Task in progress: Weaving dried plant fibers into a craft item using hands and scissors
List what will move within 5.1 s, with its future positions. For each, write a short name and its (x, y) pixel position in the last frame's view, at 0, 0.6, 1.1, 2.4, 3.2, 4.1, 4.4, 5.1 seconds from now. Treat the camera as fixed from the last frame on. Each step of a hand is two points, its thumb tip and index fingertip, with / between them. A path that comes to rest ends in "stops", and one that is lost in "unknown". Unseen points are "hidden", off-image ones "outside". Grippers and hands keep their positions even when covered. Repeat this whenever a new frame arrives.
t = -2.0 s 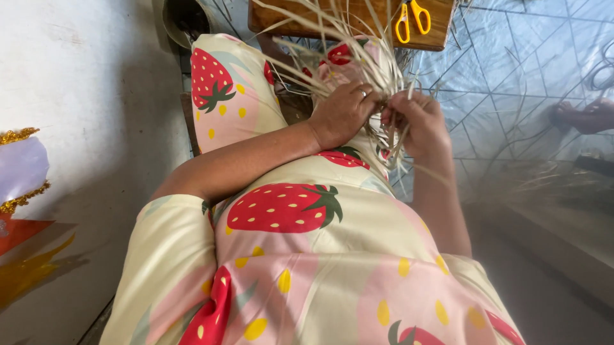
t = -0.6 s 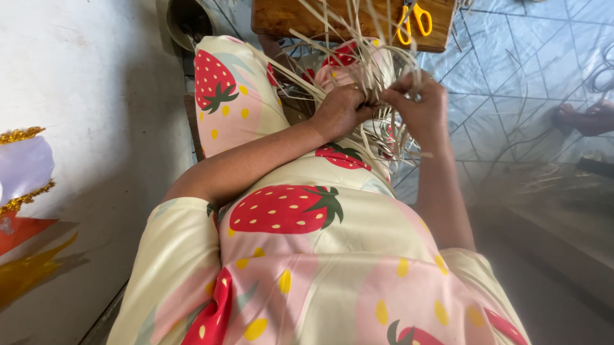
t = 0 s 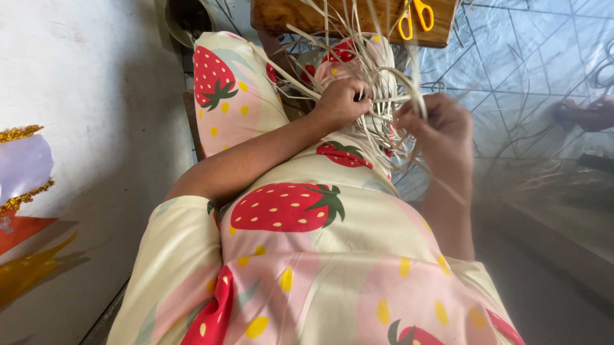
left hand: (371, 106)/(360, 107) (377, 103)/(367, 105) (374, 115)/(364, 116) (371, 103)/(375, 104) (368, 99)/(370, 97) (373, 106)/(368, 106) (373, 104)/(370, 100) (372, 92)/(349, 104)
right hand: (392, 121)/(401, 114) (384, 111)/(379, 120) (413, 107)/(419, 108) (378, 123)/(386, 119) (378, 111)/(386, 114) (404, 78)/(412, 72) (393, 98)/(394, 90) (379, 110)/(386, 92)

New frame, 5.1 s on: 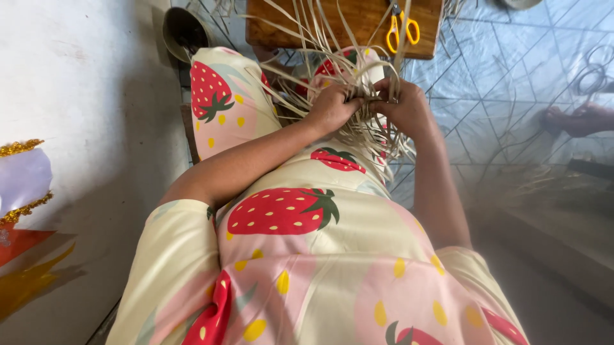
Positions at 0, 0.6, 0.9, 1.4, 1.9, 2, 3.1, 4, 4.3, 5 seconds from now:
woven dried fiber strip bundle: (369, 115) (367, 116) (366, 113) (362, 113) (361, 108) (363, 107) (364, 110) (363, 105) (362, 104) (359, 109)
left hand: (362, 93)/(339, 106) (362, 120)/(362, 121) (361, 117)/(359, 118) (359, 118)/(354, 117) (351, 111)/(346, 116) (350, 113)/(345, 116) (353, 110)/(349, 113) (354, 99)/(354, 107) (358, 99)/(355, 104) unknown
right hand: (370, 111)/(375, 93) (368, 116)/(374, 111) (373, 108)/(379, 112) (358, 112)/(363, 102) (373, 125)/(378, 118) (368, 127)/(374, 124) (370, 140)/(377, 97) (368, 144)/(363, 126) (353, 134)/(371, 118) (353, 136)/(363, 144)

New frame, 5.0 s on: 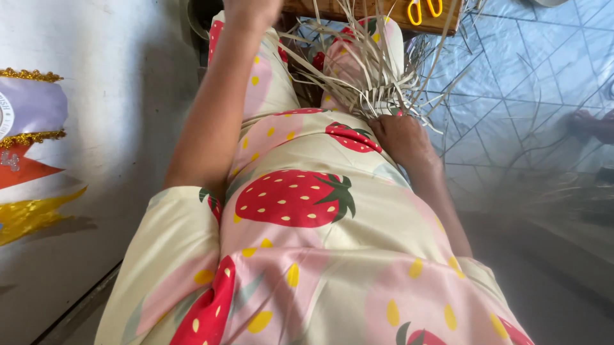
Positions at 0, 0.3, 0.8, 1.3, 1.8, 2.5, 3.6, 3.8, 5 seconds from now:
right hand: (374, 123)/(382, 133) (373, 121)/(382, 132) (432, 129)/(428, 133) (395, 115)/(394, 105) (374, 106)/(376, 105) (390, 100)/(392, 89) (382, 91)/(381, 85) (383, 91)/(381, 85) (399, 79)/(405, 74)

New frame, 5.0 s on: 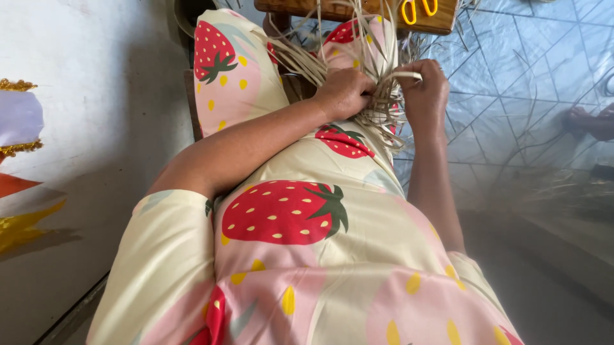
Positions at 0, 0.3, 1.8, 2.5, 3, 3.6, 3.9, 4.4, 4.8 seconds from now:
left hand: (367, 99)/(367, 99) (372, 102)/(368, 100) (377, 101)/(377, 101) (374, 104)/(375, 103) (371, 115)/(365, 107) (376, 106)/(369, 107) (379, 105)/(369, 105) (376, 93)/(377, 98) (374, 98)/(371, 97)
right hand: (397, 78)/(403, 74) (388, 87)/(391, 82) (406, 105)/(416, 87) (393, 102)/(397, 88) (380, 93)/(382, 81) (388, 108)/(391, 94) (387, 108)/(395, 93) (403, 101)/(415, 90) (389, 93)/(391, 85)

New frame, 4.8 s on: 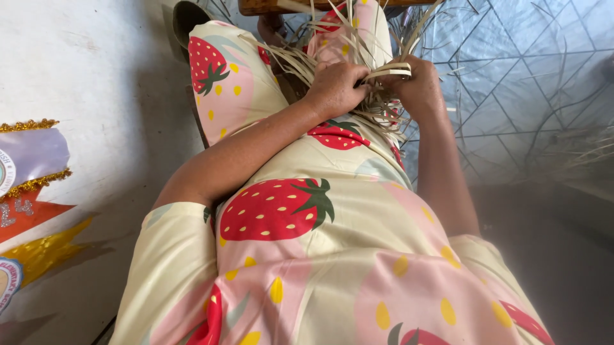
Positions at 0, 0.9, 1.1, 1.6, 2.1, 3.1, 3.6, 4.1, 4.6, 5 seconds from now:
woven dried fiber strip bundle: (376, 94) (371, 94) (373, 94) (375, 100) (373, 99) (369, 101) (373, 99) (369, 96) (377, 75) (363, 77)
left hand: (368, 88)/(366, 88) (365, 90)/(361, 88) (367, 89)/(365, 86) (369, 92)/(365, 94) (370, 82)/(366, 75) (353, 104)/(358, 100) (366, 95)/(364, 94) (365, 92)/(366, 84) (383, 60)/(375, 66) (349, 12)/(344, 6)
right hand: (383, 81)/(385, 72) (370, 106)/(388, 108) (375, 106)/(377, 99) (390, 103)/(397, 90) (386, 104)/(391, 101) (382, 83)/(384, 74) (389, 88)/(394, 81) (374, 122)/(386, 120) (400, 115)/(397, 101) (376, 112)/(385, 119)

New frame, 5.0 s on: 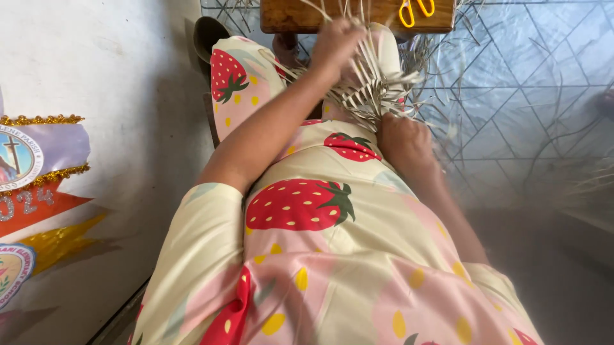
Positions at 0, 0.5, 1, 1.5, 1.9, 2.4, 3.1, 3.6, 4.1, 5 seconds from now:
woven dried fiber strip bundle: (372, 94) (371, 96) (371, 93) (380, 98) (384, 108) (393, 102) (398, 118) (397, 124) (391, 126) (399, 116)
left hand: (361, 35)/(356, 31) (328, 43)/(324, 38) (346, 90)/(352, 86) (366, 121)/(376, 92) (371, 133)/(378, 84) (384, 106)/(400, 78) (378, 120)/(390, 114) (370, 133)/(413, 113) (490, 63)/(509, 59) (594, 56)/(588, 57)
right hand: (384, 126)/(391, 133) (377, 122)/(388, 131) (388, 123)/(392, 125) (465, 123)/(471, 113) (436, 154)/(433, 174) (417, 152)/(387, 144) (523, 85)/(552, 76) (551, 126)/(547, 106) (538, 141)/(519, 136) outside

